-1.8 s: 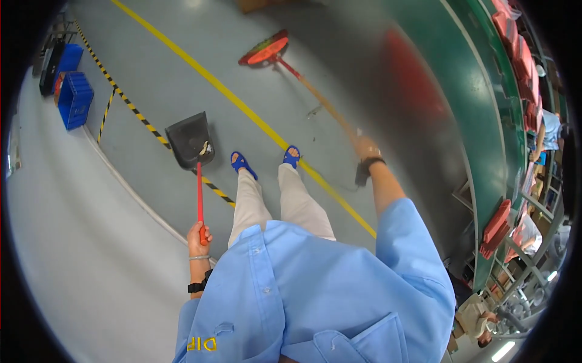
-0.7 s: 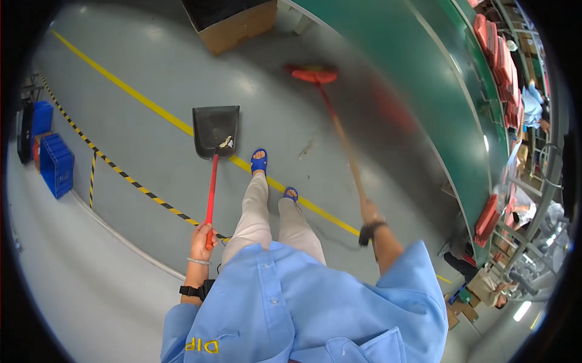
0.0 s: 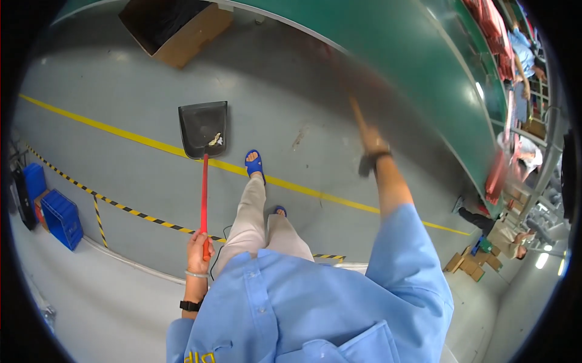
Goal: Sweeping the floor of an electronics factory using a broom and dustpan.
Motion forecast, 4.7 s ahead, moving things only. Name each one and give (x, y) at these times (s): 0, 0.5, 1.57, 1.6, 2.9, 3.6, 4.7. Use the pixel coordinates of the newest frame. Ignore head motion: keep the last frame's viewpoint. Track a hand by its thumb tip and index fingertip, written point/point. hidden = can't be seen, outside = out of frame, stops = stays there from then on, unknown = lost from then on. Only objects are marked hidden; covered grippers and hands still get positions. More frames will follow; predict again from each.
red broom with wooden handle: (353, 100) (354, 139) (383, 158) (382, 156) (296, 159) (390, 230) (380, 241)
black dustpan with red handle: (205, 132) (225, 137) (311, 129) (309, 129) (205, 169) (259, 238) (262, 292)
left hand: (203, 233)/(205, 231) (201, 232)/(202, 232) (282, 211)/(282, 212) (276, 214)/(276, 215) (197, 249)/(199, 251) (267, 288)/(268, 287) (284, 314)/(286, 314)
right hand: (359, 128)/(364, 130) (360, 213)/(358, 219) (374, 173)/(369, 175) (368, 179)/(363, 182) (330, 202)/(332, 202) (411, 268)/(413, 268) (416, 259)/(420, 255)

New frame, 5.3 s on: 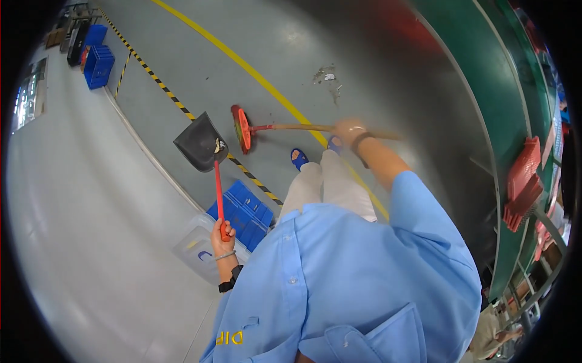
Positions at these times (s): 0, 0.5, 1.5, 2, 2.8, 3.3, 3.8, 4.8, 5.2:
red broom with wooden handle: (284, 127) (365, 126) (382, 115) (370, 72) (331, 148) (339, 158) (312, 138) (311, 118) (326, 124)
black dustpan with red handle: (203, 144) (214, 172) (240, 95) (239, 66) (282, 69) (293, 87) (301, 81) (311, 70) (310, 71)
left hand: (218, 218)/(221, 219) (236, 232)/(238, 233) (242, 167)/(245, 169) (223, 132)/(224, 134) (224, 98)/(223, 100) (245, 87)/(246, 88) (285, 93)/(291, 87) (291, 77)/(294, 76) (279, 73)/(283, 72)
right hand: (339, 132)/(347, 130) (429, 158)/(436, 157) (423, 172)/(427, 176) (374, 128)/(377, 131) (308, 203)/(313, 203) (302, 201)/(308, 203) (267, 185)/(270, 188) (272, 178)/(279, 178) (281, 190)/(288, 191)

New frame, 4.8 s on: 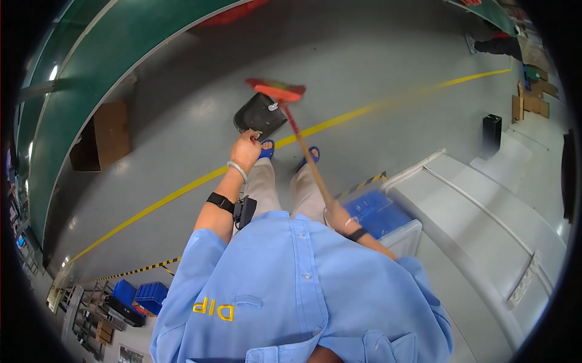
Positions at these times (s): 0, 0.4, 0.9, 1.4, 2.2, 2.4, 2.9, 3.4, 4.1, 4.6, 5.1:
red broom with wooden handle: (301, 141) (316, 135) (295, 142) (279, 159) (316, 151) (288, 161) (354, 61) (291, 141) (297, 153) (299, 110) (253, 178)
black dustpan with red handle: (259, 116) (258, 116) (257, 117) (250, 124) (251, 119) (249, 121) (257, 115) (247, 119) (235, 134) (228, 138) (221, 146)
left hand: (255, 139)/(255, 135) (244, 146)/(245, 141) (235, 150)/(235, 148) (231, 149)/(232, 145) (231, 149)/(232, 144) (231, 148)/(232, 144) (224, 149)/(223, 144) (225, 141)/(226, 137) (219, 156)/(219, 152) (204, 168)/(206, 165) (209, 167)/(210, 164)
right hand: (327, 210)/(331, 204) (343, 215)/(347, 209) (334, 230)/(336, 220) (325, 235)/(324, 230) (331, 219)/(336, 215) (332, 231)/(334, 225) (365, 94)/(368, 96) (338, 203)/(341, 195) (315, 220)/(321, 212) (331, 173)/(334, 170) (297, 243)/(299, 236)

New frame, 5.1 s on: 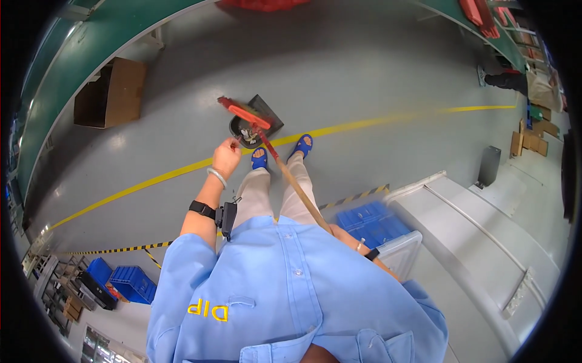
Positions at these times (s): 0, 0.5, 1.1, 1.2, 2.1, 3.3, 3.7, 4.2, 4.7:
red broom with wooden handle: (281, 165) (337, 93) (276, 130) (289, 97) (331, 104) (385, 78) (426, 45) (371, 49) (265, 25)
black dustpan with red handle: (252, 126) (246, 128) (240, 132) (238, 133) (233, 137) (235, 111) (244, 102) (246, 114) (271, 108)
left hand: (235, 147)/(236, 143) (219, 160)/(220, 156) (206, 171)/(206, 167) (203, 172)/(203, 168) (197, 180)/(198, 175) (220, 192)/(220, 196) (297, 180)/(302, 181) (324, 156)/(327, 156) (380, 94)/(381, 96)
right hand: (320, 237)/(320, 230) (343, 135)/(348, 133) (330, 204)/(331, 198) (328, 158)/(330, 153) (347, 164)/(346, 161) (383, 156)/(382, 160) (420, 55)/(421, 63) (437, 108)/(437, 106) (353, 17)/(351, 16)

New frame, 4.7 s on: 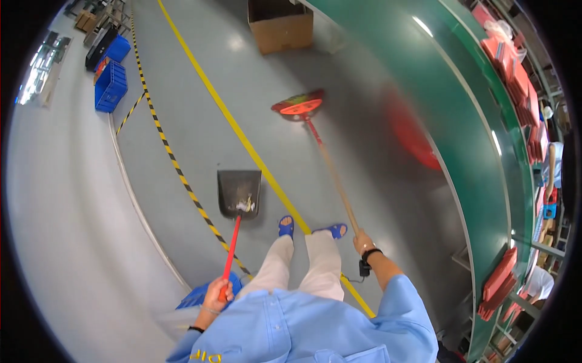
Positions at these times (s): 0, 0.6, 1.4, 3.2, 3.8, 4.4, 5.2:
red broom with wooden handle: (326, 156) (268, 161) (206, 119) (171, 74) (170, 70) (176, 71) (177, 72)
black dustpan with red handle: (239, 195) (210, 173) (186, 160) (186, 126) stops
open cardboard box of scrap strips: (281, 25) (281, 25) (281, 25) (268, 37) (281, 103) (294, 87) (319, 127)
left hand: (225, 281)/(227, 281) (194, 250)/(196, 251) (163, 206)/(165, 207) (147, 135)/(150, 136) (147, 133)/(150, 135) (160, 138)/(164, 137) (158, 140)/(162, 139)
right hand: (354, 239)/(358, 235) (314, 241)/(323, 239) (233, 164)/(243, 161) (242, 51)/(243, 53) (250, 138)/(256, 139) (244, 105)/(253, 95) (285, 122)/(291, 126)

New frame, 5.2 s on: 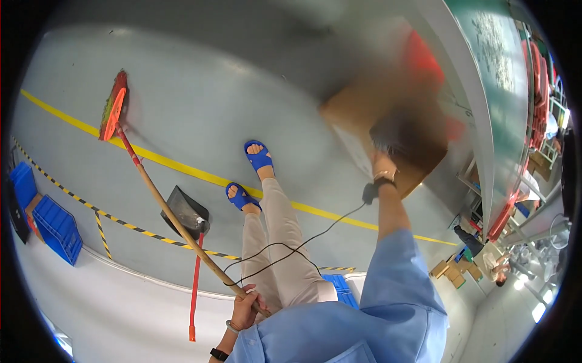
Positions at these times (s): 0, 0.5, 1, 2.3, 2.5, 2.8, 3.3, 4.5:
red broom with wooden handle: (145, 177) (146, 175) (162, 194) (128, 208) (129, 209) (132, 194) (138, 190) (150, 212)
open cardboard box of scrap strips: (387, 136) (384, 136) (400, 145) stops
left hand: (256, 294)/(255, 287) (255, 293)/(254, 286) (273, 288)/(273, 278) (224, 348)/(247, 341) (231, 348)/(249, 337) (231, 351)/(249, 342) (272, 360)/(280, 346) outside/(276, 353)
right hand: (373, 155)/(377, 155) (379, 184)/(379, 181) (297, 200)/(292, 189) (206, 253)/(213, 239) (211, 253)/(216, 238) (218, 239)/(221, 227) (232, 231)/(228, 215) (215, 247)/(219, 239)

